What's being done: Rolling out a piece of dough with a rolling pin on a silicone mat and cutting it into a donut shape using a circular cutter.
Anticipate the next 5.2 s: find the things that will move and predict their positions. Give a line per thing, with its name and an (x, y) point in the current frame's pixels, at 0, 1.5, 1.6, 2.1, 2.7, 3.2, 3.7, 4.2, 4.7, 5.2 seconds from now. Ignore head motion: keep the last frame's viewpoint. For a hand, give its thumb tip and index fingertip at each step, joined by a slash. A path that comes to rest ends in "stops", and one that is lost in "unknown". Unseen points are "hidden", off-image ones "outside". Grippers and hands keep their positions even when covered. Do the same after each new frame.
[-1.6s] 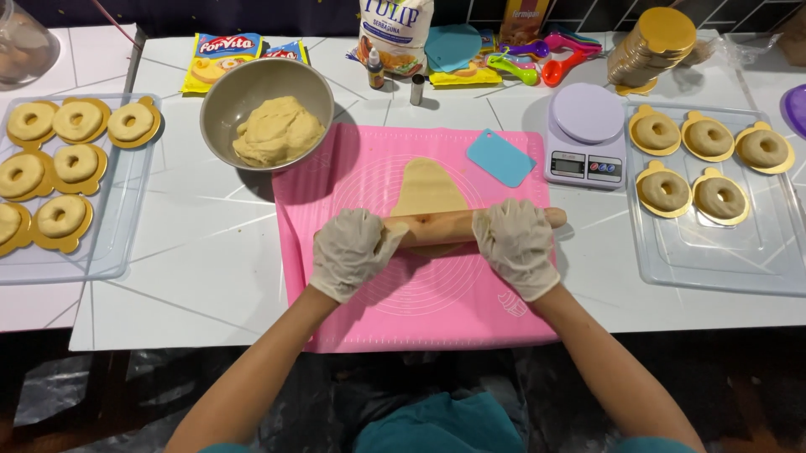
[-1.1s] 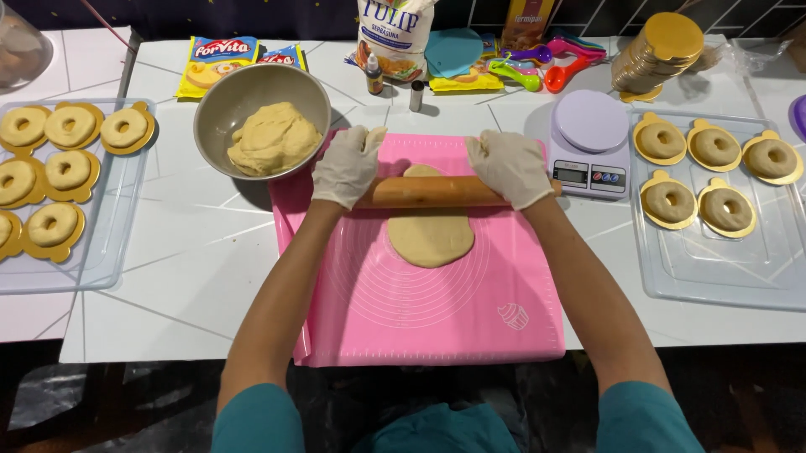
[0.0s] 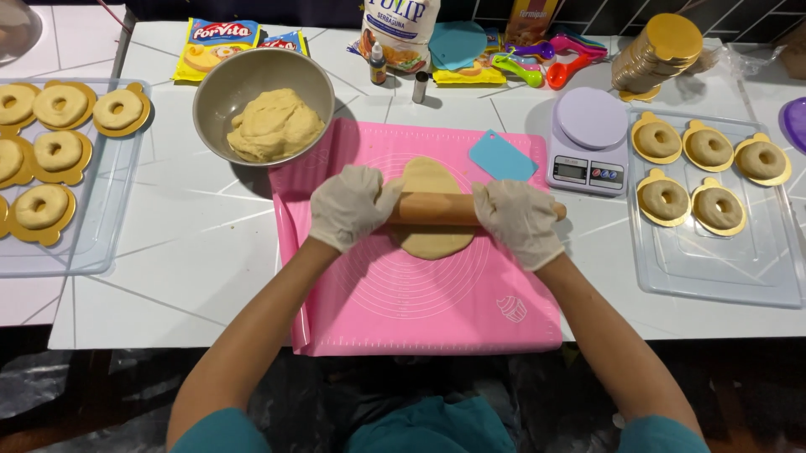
wooden rolling pin: (438, 209) (437, 179) (438, 176) (444, 210) (441, 186) (443, 208) (443, 209) (441, 192) (446, 224) (441, 180)
left hand: (398, 191)/(370, 201) (388, 118)/(373, 144) (389, 118)/(376, 142) (406, 188)/(374, 206) (406, 139)/(376, 166) (409, 180)/(375, 197) (413, 181)/(376, 202) (401, 136)/(375, 166) (404, 216)/(375, 223) (401, 130)/(376, 151)
right hand: (476, 192)/(495, 211) (473, 135)/(485, 146) (473, 128)/(484, 143) (475, 199)/(489, 210) (470, 154)/(478, 164) (474, 183)/(483, 172) (472, 186)/(480, 160) (476, 159)/(491, 168) (473, 223)/(488, 219) (465, 135)/(489, 153)

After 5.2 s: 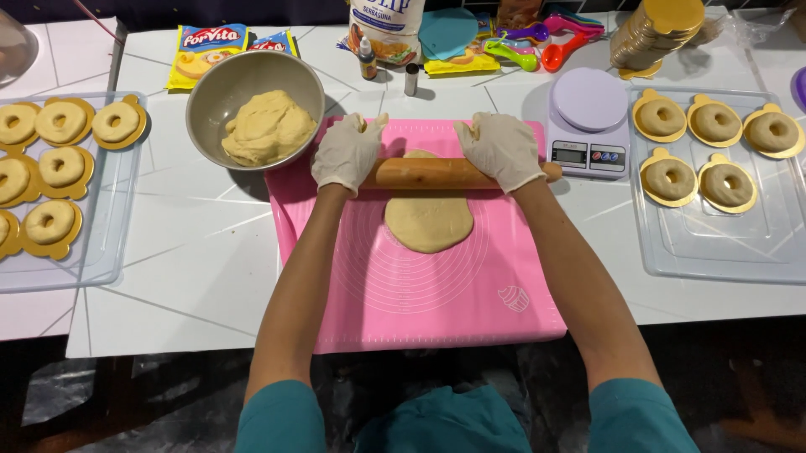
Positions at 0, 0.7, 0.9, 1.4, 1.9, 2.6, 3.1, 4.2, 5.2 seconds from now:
wooden rolling pin: (433, 172) (437, 233) (437, 211) (433, 183) (437, 243) (434, 179) (436, 219) (433, 180) (432, 179)
left hand: (389, 125)/(365, 147) (401, 257)/(365, 204) (401, 210)/(362, 157) (401, 141)/(351, 103) (411, 282)/(374, 223) (404, 130)/(350, 100) (412, 225)/(375, 175) (405, 127)/(355, 97) (408, 138)/(366, 105)
right hand: (456, 125)/(481, 142) (457, 257)/(477, 204) (453, 211)/(472, 159) (453, 145)/(473, 105) (466, 268)/(476, 220) (451, 136)/(472, 98) (457, 223)/(467, 178) (445, 138)/(465, 105) (444, 150)/(458, 106)

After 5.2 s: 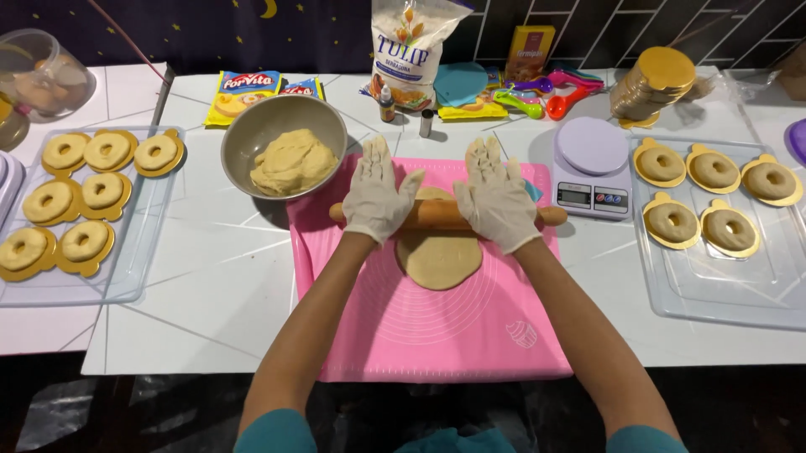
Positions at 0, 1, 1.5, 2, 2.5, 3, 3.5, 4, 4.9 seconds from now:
wooden rolling pin: (443, 215) (447, 237) (444, 230) (442, 207) (447, 262) (443, 200) (442, 199) (442, 192) (440, 177)
left hand: (422, 176)/(385, 146) (423, 236)/(395, 191) (425, 230)/(393, 185) (420, 172)/(383, 142) (429, 295)/(394, 244) (419, 160)/(384, 127) (410, 199)/(376, 159) (409, 184)/(377, 151) (406, 155)/(375, 138)
right hand: (456, 188)/(470, 149) (457, 245)/(472, 199) (453, 230)/(468, 186) (453, 181)/(470, 147) (460, 296)/(474, 250) (451, 167)/(462, 141) (459, 217)/(480, 171) (458, 188)/(481, 152) (452, 169)/(472, 132)

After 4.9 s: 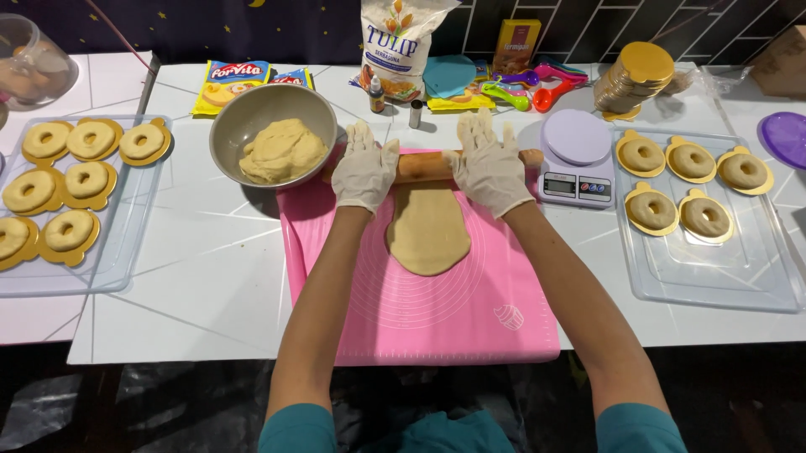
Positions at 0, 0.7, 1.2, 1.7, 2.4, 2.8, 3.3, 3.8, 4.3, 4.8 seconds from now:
wooden rolling pin: (429, 166) (421, 142) (432, 142) (428, 135) stops
blue plastic dough scraper: (501, 157) (501, 157) (456, 149) (449, 145) (275, 108) (302, 149) (356, 136) (425, 148) (415, 102) (440, 123)
left hand: (396, 144)/(366, 128) (392, 169)/(365, 138) (382, 166)/(372, 132) (382, 174)/(383, 133) (371, 176)/(378, 133) (393, 178)/(378, 133) (359, 174)/(378, 132) stops
right hand: (441, 157)/(461, 122) (440, 137)/(447, 118) (466, 160)/(484, 136) (476, 192)/(503, 168) (415, 178)/(412, 169) (381, 197)/(381, 199) (428, 191)/(425, 196) (484, 192)/(481, 196) (476, 172)/(473, 161) (473, 167)/(480, 151)

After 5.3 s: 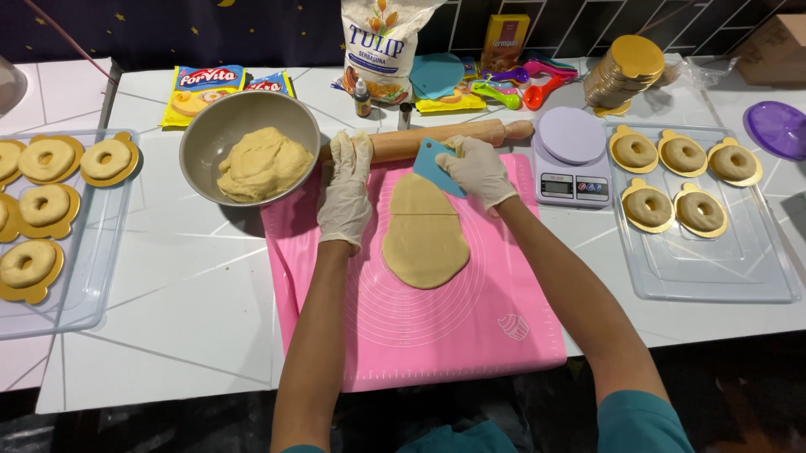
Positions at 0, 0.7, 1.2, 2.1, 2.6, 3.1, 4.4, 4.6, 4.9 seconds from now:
blue plastic dough scraper: (438, 166) (432, 157) (414, 165) (414, 168) (390, 170) (403, 177) (451, 146) (492, 129) (587, 98)
small cut piece of dough: (419, 196) (419, 196) (421, 202) (416, 198) (416, 200) (417, 201) (435, 178) (471, 157) (556, 119)
right hand: (437, 157)/(444, 147) (433, 150)/(436, 138) (413, 156)/(407, 150) (413, 162)/(416, 156) (391, 165)/(392, 152) (398, 192)/(402, 162) (437, 153)/(459, 146) (474, 134)/(494, 136) (573, 88)/(603, 100)

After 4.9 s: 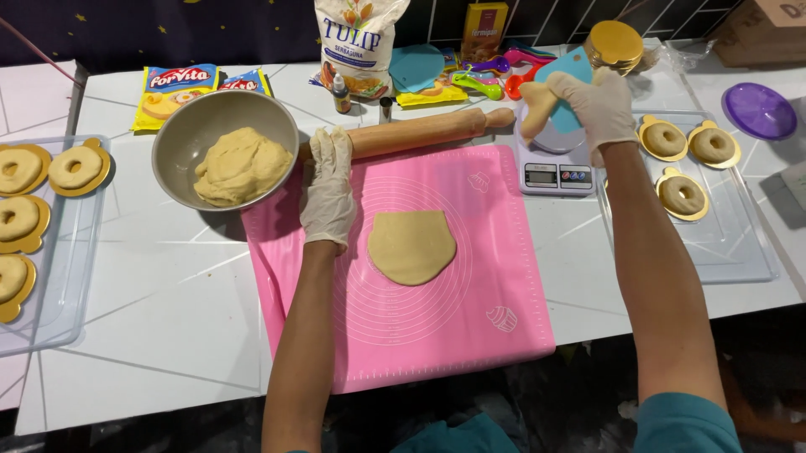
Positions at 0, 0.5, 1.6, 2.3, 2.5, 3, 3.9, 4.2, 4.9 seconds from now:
blue plastic dough scraper: (565, 86) (585, 102) (576, 97) (595, 63) (588, 86) (517, 104) (366, 212) (392, 212) (476, 182)
small cut piece of dough: (535, 108) (562, 117) stops
left hand: (331, 188)/(340, 133) (331, 193)/(342, 133) (333, 188)/(341, 134) (331, 192)/(341, 133) (331, 191)/(341, 134) (341, 183)/(342, 134) (349, 172)/(343, 136) stops
right hand: (551, 76)/(582, 88) (617, 112)/(606, 118) (610, 104)/(599, 97) (585, 72)/(627, 52) (593, 78)/(610, 70) (515, 105)/(519, 92) (373, 224)/(390, 221) (398, 223)/(416, 219) (465, 180)/(468, 164)

